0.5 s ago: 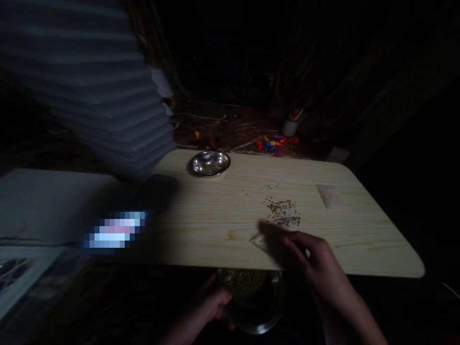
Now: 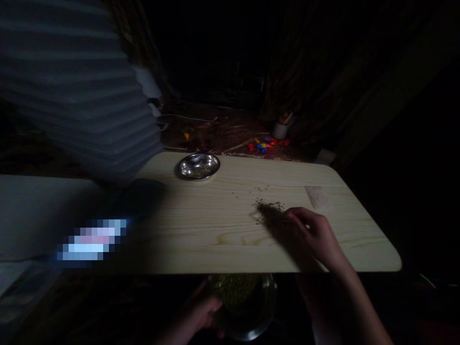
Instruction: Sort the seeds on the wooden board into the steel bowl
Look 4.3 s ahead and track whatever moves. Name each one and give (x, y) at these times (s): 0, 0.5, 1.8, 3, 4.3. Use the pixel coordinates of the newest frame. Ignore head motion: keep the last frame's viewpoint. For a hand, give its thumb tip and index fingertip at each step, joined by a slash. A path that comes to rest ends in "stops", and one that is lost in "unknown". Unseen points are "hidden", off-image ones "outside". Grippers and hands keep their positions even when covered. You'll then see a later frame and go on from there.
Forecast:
large steel bowl of green seeds: (242, 304) hidden (272, 309) (260, 305) (254, 307)
clear plastic scraper: (276, 218) (298, 234) (294, 248) (314, 235) (278, 226)
right hand: (289, 217)/(284, 220) (310, 231)/(304, 230) (310, 248)/(303, 248) (330, 234)/(324, 236) (292, 225)/(286, 225)

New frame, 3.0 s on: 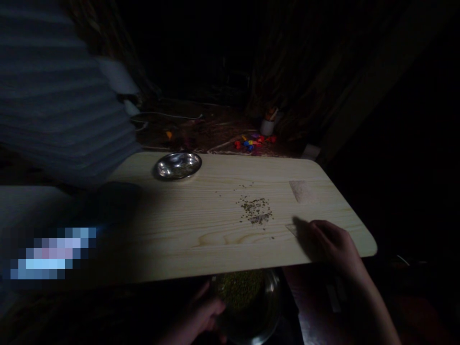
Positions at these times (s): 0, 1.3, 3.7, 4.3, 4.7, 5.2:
large steel bowl of green seeds: (246, 304) (238, 307) (229, 307) (223, 307) stops
clear plastic scraper: (298, 230) (261, 223) (247, 218) (242, 226) (244, 237) (243, 234)
left hand: (224, 302)/(225, 283) (220, 306)/(228, 281) (207, 309)/(216, 289) (202, 305)/(214, 285) (202, 308)/(213, 281) (198, 308)/(209, 288)
right hand: (312, 228)/(307, 230) (275, 221)/(270, 222) (256, 217)/(252, 217) (250, 224)/(246, 224) (258, 236)/(253, 237) (250, 234)/(246, 235)

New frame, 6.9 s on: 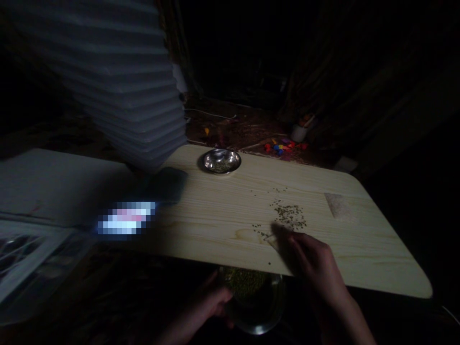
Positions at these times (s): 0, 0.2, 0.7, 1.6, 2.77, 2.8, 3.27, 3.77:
clear plastic scraper: (279, 242) (281, 245) (276, 254) (282, 240) (278, 233) (278, 230) (262, 216) (252, 204)
right hand: (291, 242)/(284, 242) (298, 248)/(291, 245) (295, 263)/(286, 262) (297, 241)/(290, 241) (292, 235)/(285, 234) (291, 233)/(284, 232) (274, 216)/(267, 214) (260, 201)/(258, 204)

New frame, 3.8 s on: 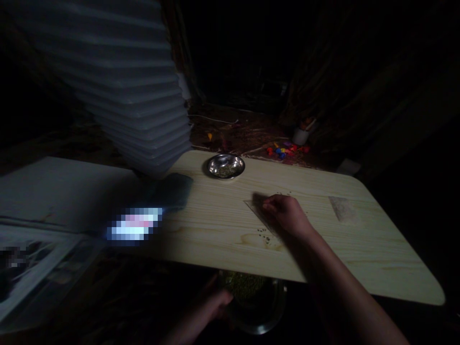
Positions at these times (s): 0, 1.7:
clear plastic scraper: (257, 209) (237, 227)
right hand: (265, 205)/(263, 208) (245, 220)/(247, 225)

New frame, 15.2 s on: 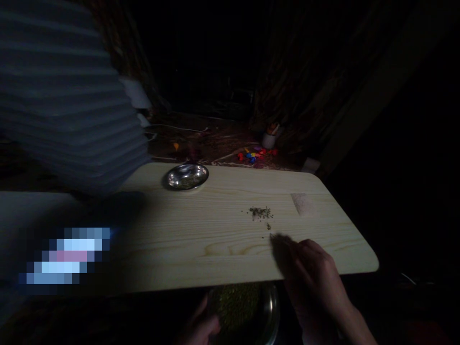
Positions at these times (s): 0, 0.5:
clear plastic scraper: (283, 250) (282, 239)

